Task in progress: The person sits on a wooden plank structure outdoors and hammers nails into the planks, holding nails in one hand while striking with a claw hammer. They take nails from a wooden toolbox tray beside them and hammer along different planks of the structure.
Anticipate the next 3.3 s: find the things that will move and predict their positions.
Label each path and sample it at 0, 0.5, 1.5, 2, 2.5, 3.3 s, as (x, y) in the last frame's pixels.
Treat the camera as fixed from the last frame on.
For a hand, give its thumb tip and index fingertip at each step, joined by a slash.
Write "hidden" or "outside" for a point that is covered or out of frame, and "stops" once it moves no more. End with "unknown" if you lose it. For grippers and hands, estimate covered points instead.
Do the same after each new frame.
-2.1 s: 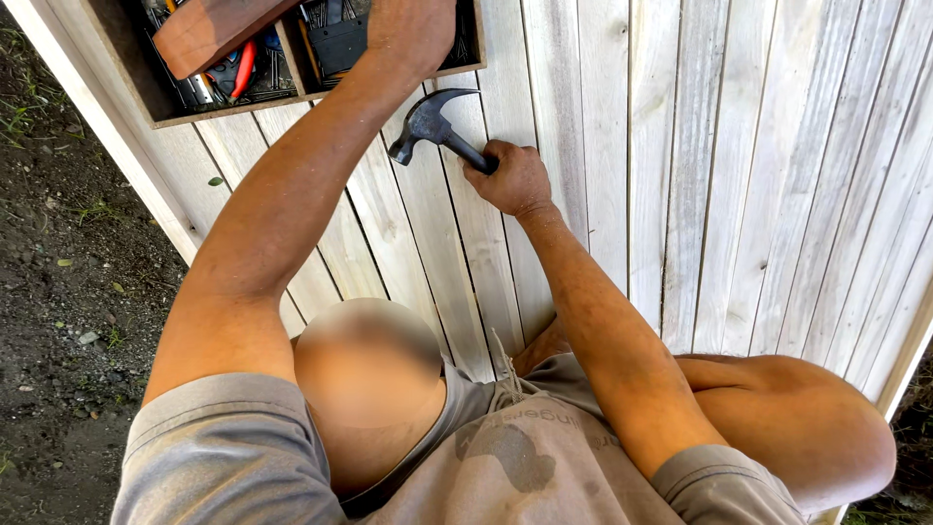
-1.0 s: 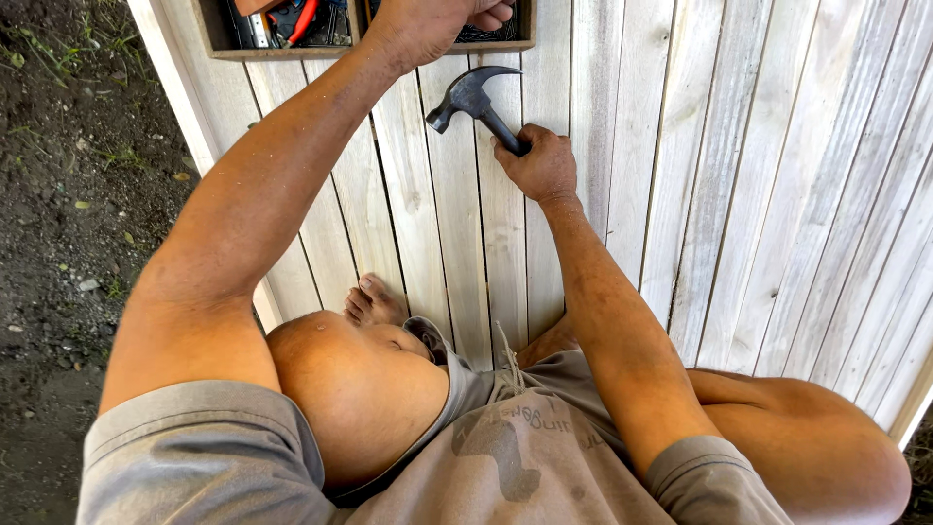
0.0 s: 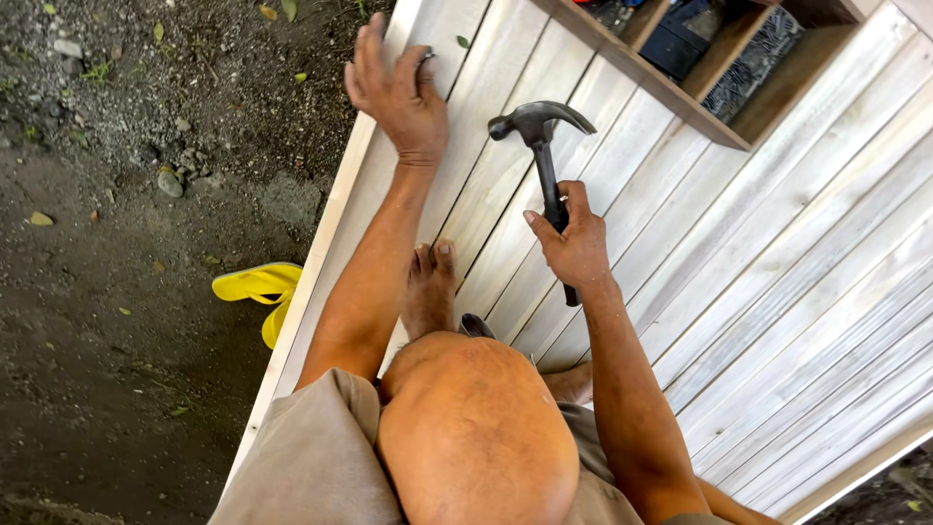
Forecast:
black claw hammer: (544, 166) (529, 110) (484, 98) (491, 99) (480, 92) (511, 84)
left hand: (427, 55)/(430, 43) (439, 63)/(446, 52) (438, 58)/(446, 45) (441, 87)/(421, 67) (434, 85)/(425, 64) (430, 78)/(423, 56)
right hand: (531, 212)/(555, 201) (514, 150)/(538, 155) (488, 137)/(510, 131) (490, 134)/(512, 122) (494, 118)/(513, 115) (501, 125)/(517, 107)

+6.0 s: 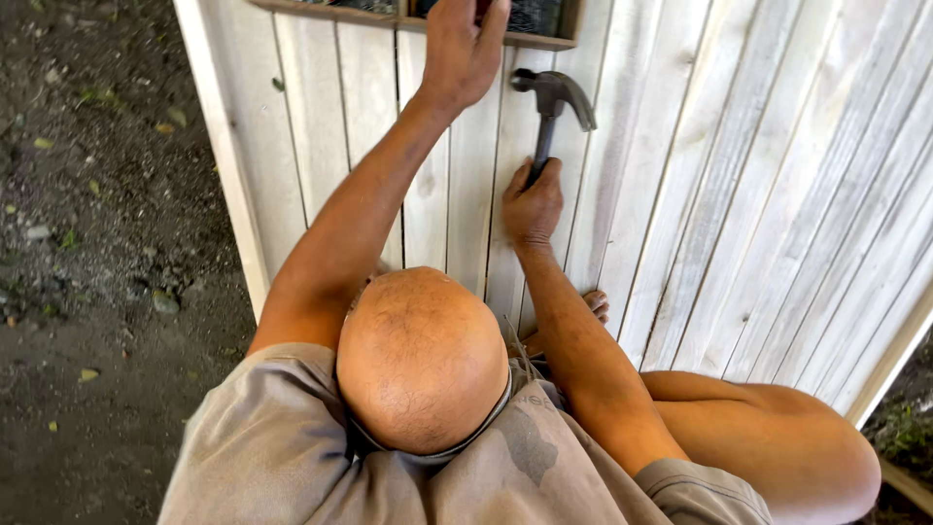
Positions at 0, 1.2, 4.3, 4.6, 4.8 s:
black claw hammer: (547, 124) (409, 131) (518, 139) stops
left hand: outside (313, 98)/(311, 90) unknown
right hand: (526, 155)/(536, 167) (413, 172)/(431, 170) (505, 165)/(518, 172) stops

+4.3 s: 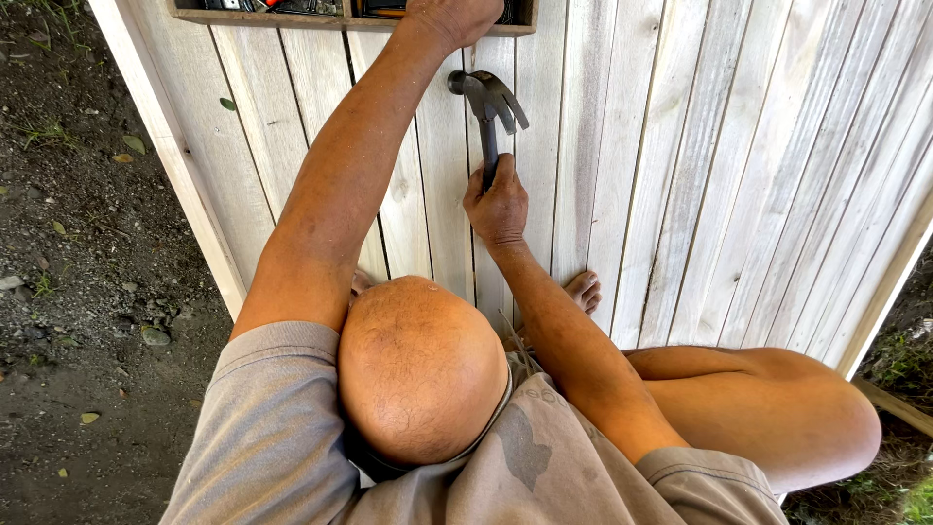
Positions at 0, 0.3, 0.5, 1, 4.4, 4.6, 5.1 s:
black claw hammer: (487, 128) (488, 126) (490, 124) (450, 132) (491, 134) (492, 131) (481, 136)
small metal nail: hidden hidden (261, 112) (329, 109) hidden hidden hidden
small metal nail: hidden hidden hidden hidden hidden (330, 92) (388, 107)
right hand: (477, 157)/(491, 162) (477, 154)/(490, 160) (479, 153)/(492, 160) (448, 173)/(464, 179) (486, 157)/(501, 157) (485, 154)/(499, 159) (473, 171)/(490, 180)

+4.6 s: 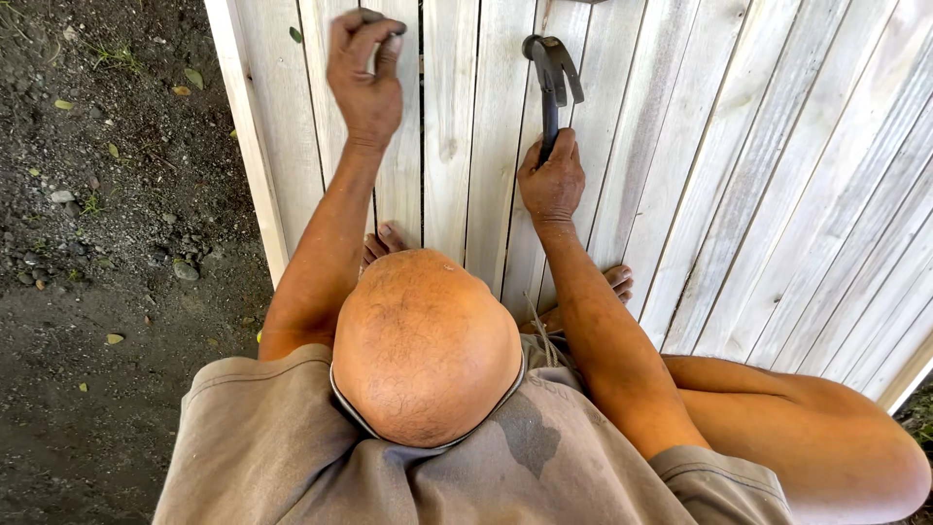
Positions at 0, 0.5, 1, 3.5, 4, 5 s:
black claw hammer: (550, 102) (538, 105) (489, 109) (561, 114) (562, 117) (535, 119)
small metal nail: (395, 34) (449, 61) hidden hidden hidden hidden
left hand: (399, 27)/(401, 15) (456, 47)/(454, 38) (446, 54)/(450, 37) unknown
right hand: (538, 126)/(552, 132) (524, 141)/(540, 152) (493, 146)/(512, 149) (549, 137)/(563, 144) (550, 138)/(564, 146) (532, 154)/(549, 160)

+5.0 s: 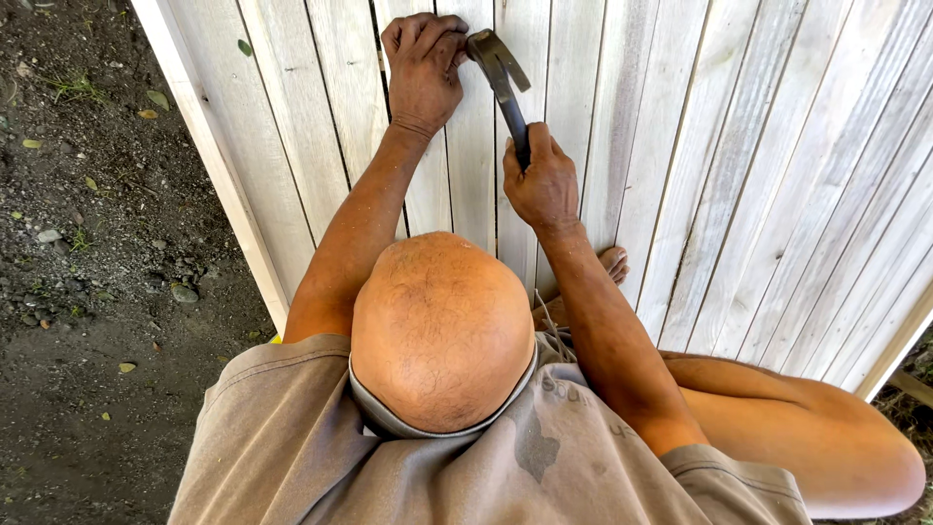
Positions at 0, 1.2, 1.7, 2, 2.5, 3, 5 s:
black claw hammer: (509, 102) (554, 74) (553, 75) (553, 75) (582, 79) (585, 90) (585, 33)
right hand: (510, 139)/(528, 144) (544, 96)/(561, 99) (545, 99)/(560, 102) (545, 100)/(560, 103) (557, 108)/(566, 118) (564, 124)/(579, 139) (566, 80)/(573, 83)

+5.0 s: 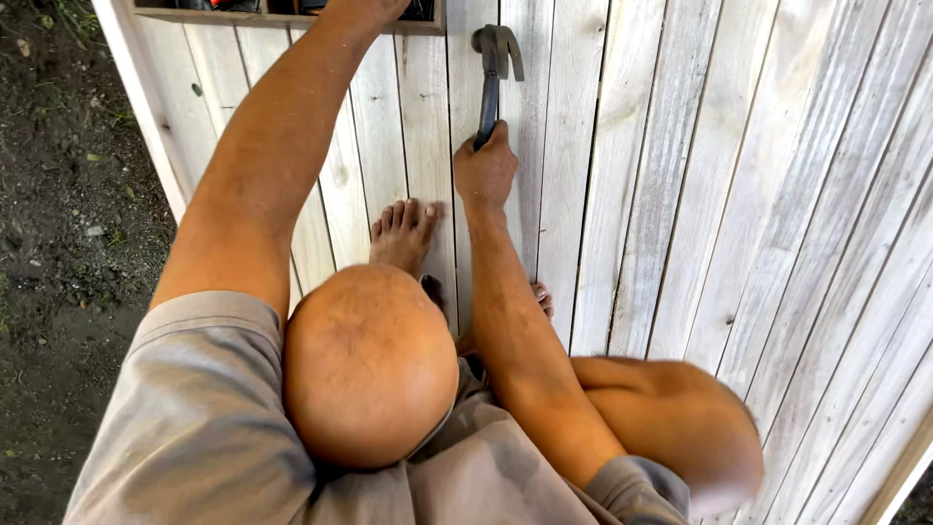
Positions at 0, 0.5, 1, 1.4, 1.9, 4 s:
black claw hammer: (491, 90) (503, 109) (505, 114) (525, 129) (516, 152) (523, 145)
right hand: (476, 131)/(484, 133) (487, 143)/(496, 155) (488, 146)/(497, 154) (502, 170)/(512, 179) (500, 181)/(511, 194) (503, 178)/(513, 187)

